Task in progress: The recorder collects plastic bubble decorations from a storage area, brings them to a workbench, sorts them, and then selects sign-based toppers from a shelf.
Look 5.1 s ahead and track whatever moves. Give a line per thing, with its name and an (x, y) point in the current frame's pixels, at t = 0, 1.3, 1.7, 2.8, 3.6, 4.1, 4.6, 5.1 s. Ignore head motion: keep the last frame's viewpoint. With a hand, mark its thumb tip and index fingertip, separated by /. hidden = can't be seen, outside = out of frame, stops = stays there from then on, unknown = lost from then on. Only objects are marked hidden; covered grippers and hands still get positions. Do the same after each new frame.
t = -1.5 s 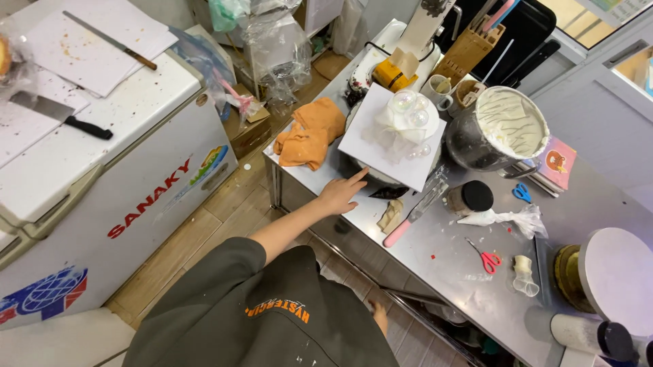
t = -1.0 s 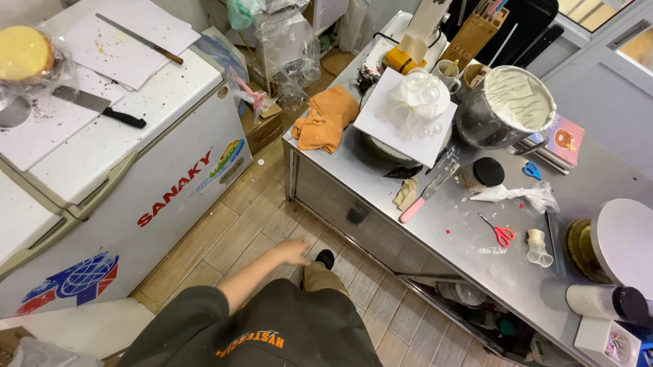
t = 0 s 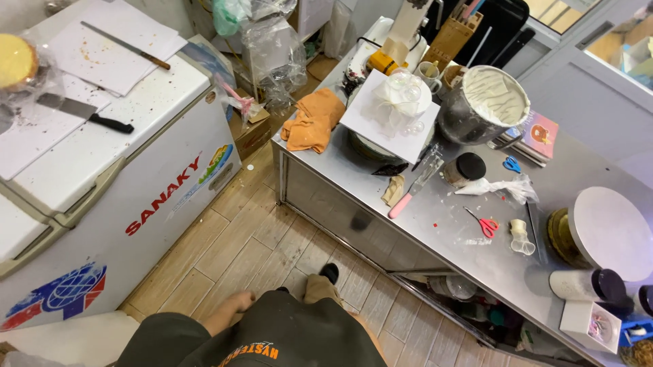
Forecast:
left hand: (261, 307)/(256, 300) outside outside outside outside outside outside outside
right hand: (343, 308)/(343, 310) outside outside outside outside outside outside outside

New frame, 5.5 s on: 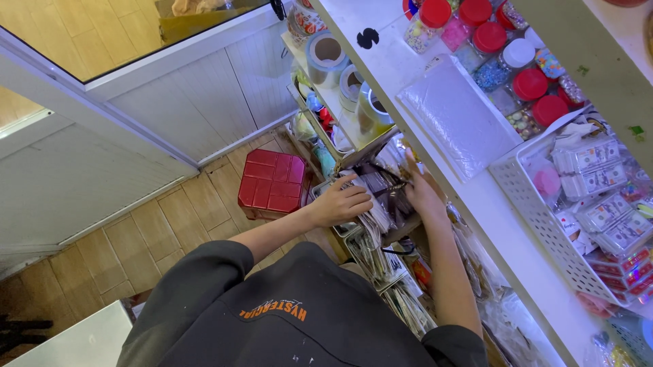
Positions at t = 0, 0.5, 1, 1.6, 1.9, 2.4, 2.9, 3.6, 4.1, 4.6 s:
left hand: (361, 208)/(368, 204) (358, 206)/(367, 204) (353, 208)/(361, 205) (347, 211)/(354, 207) (344, 212)/(355, 209) (345, 215)/(355, 212) (344, 217)/(356, 210) (344, 214)/(357, 208) (343, 210)/(369, 209) (340, 214)/(371, 207)
right hand: (409, 185)/(409, 150) (410, 178)/(411, 162) (379, 190)/(395, 172) (402, 174)/(430, 143) (405, 182)/(433, 152) (413, 168)/(430, 153) (402, 177)/(435, 146) (403, 173)/(407, 171) (379, 200)/(374, 200) (389, 195)/(411, 150)

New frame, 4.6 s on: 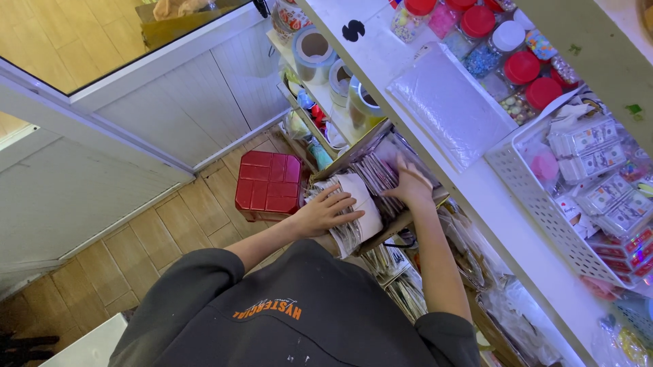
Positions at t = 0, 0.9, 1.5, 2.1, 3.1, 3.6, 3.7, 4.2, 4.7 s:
yellow box of cake topper packets: (371, 191) (374, 196) (376, 198) (379, 201) (422, 205) stops
silver Happy Birthday topper packet: hidden hidden (362, 203) (367, 196) (448, 273) (431, 290) (427, 288) (450, 301) (508, 250)
left hand: (334, 220)/(363, 212) (363, 177)/(376, 176) (341, 219)/(348, 214) (326, 220)/(302, 203) (432, 244)/(442, 235) (411, 267)/(416, 234) (407, 260)/(404, 224) (404, 266)/(426, 269) (643, 234)/(652, 208)
right hand: (382, 197)/(400, 151) (402, 191)/(391, 176) (391, 188)/(385, 180) (383, 198)/(391, 188) (487, 301)/(492, 283) (465, 312)/(474, 274) (539, 294)/(554, 263) outside (639, 235)/outside

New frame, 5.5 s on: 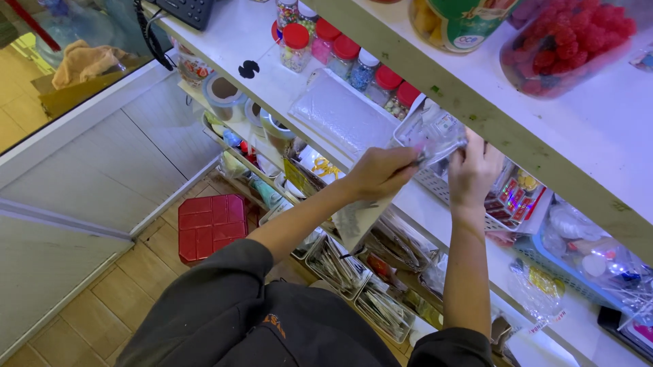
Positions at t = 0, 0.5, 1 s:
silver Happy Birthday topper packet: (359, 214) (321, 274) (409, 305)
small clear packet of silver candles: (439, 152) (407, 207) (481, 362)
left hand: (415, 170)/(414, 162) (375, 204)/(384, 199) (486, 265)/(481, 253)
right hand: (465, 148)/(474, 129) (460, 201)/(483, 171) (502, 357)/(475, 330)

